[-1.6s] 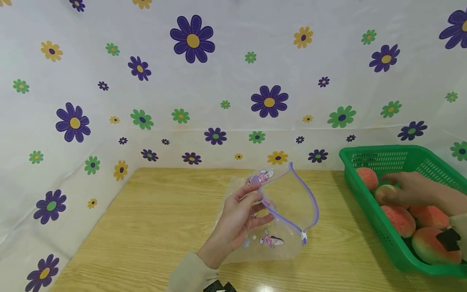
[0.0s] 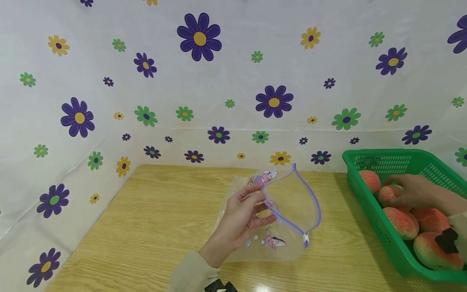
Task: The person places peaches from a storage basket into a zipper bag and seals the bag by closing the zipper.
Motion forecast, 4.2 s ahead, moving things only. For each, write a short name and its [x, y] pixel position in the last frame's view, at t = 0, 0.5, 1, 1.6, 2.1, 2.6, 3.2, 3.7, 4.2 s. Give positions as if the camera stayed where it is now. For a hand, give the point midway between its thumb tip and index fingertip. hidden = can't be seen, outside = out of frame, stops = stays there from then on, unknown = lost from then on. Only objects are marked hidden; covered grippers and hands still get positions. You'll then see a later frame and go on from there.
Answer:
pale yellow and pink peach: [392, 196] [397, 192] [401, 185] [396, 177] [392, 175] [381, 173] [366, 177] [353, 182] [338, 189]
right hand: [369, 191] [374, 188] [379, 183] [373, 176] [369, 174] [359, 173] [344, 178] [334, 185] [320, 192]

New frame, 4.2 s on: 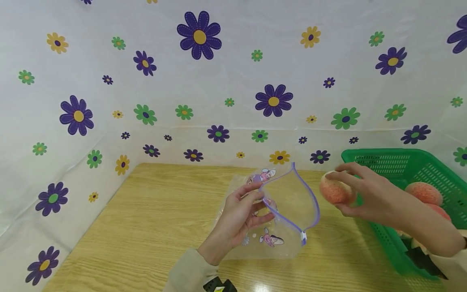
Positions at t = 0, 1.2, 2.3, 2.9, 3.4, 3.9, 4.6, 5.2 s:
clear zipper bag with purple trim: [271, 217] [270, 219] [265, 218] [261, 217] [260, 216] [266, 214] [271, 216] [270, 217]
pale yellow and pink peach: [337, 188] [304, 206] [297, 210] [285, 217] [282, 222] [254, 223] stops
right hand: [319, 191] [289, 208] [280, 212] [278, 212] [279, 214] [285, 208] [310, 195] [333, 187]

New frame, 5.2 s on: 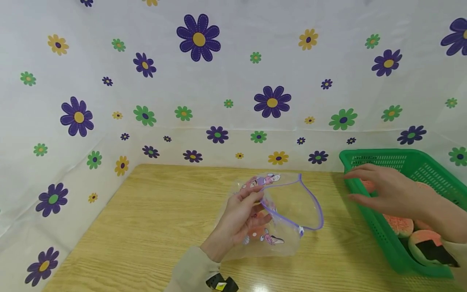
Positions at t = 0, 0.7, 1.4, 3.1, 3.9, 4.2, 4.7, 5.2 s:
red speckled peach: [398, 223] [398, 223] [398, 223] [394, 216] [383, 192] [360, 194] [331, 197] [306, 206]
right hand: [331, 187] [352, 189] [363, 199] [366, 209] [357, 189] [338, 191] [310, 197] [287, 206]

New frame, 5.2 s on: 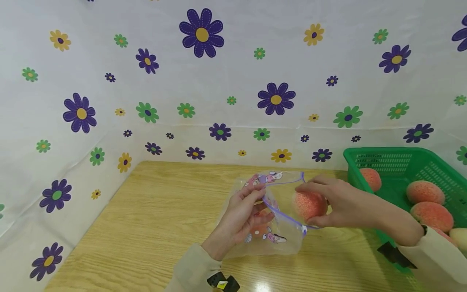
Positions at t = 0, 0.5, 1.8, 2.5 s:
clear zipper bag with purple trim: [271, 215] [270, 216] [265, 197] [276, 210]
pale yellow and pink peach: [258, 223] [258, 223] [232, 228] [236, 231]
red speckled peach: [310, 204] [305, 213] [262, 217] [264, 217]
left hand: [256, 186] [256, 186] [244, 148] [262, 171]
right hand: [290, 204] [286, 211] [286, 184] [324, 182]

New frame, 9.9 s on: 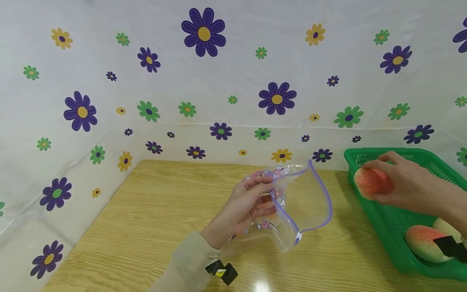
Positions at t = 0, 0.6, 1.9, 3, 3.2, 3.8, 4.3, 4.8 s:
clear zipper bag with purple trim: [279, 212] [280, 211] [279, 212] [276, 212] [274, 215] [276, 213] [270, 204] [275, 208]
red-orange peach: [373, 182] [365, 184] [348, 189] [311, 209] [311, 213] [296, 220] [287, 215] [291, 218]
left hand: [264, 179] [264, 179] [264, 180] [263, 183] [264, 188] [262, 180] [254, 160] [256, 168]
right hand: [351, 182] [343, 183] [326, 191] [292, 212] [292, 215] [293, 213] [296, 199] [339, 179]

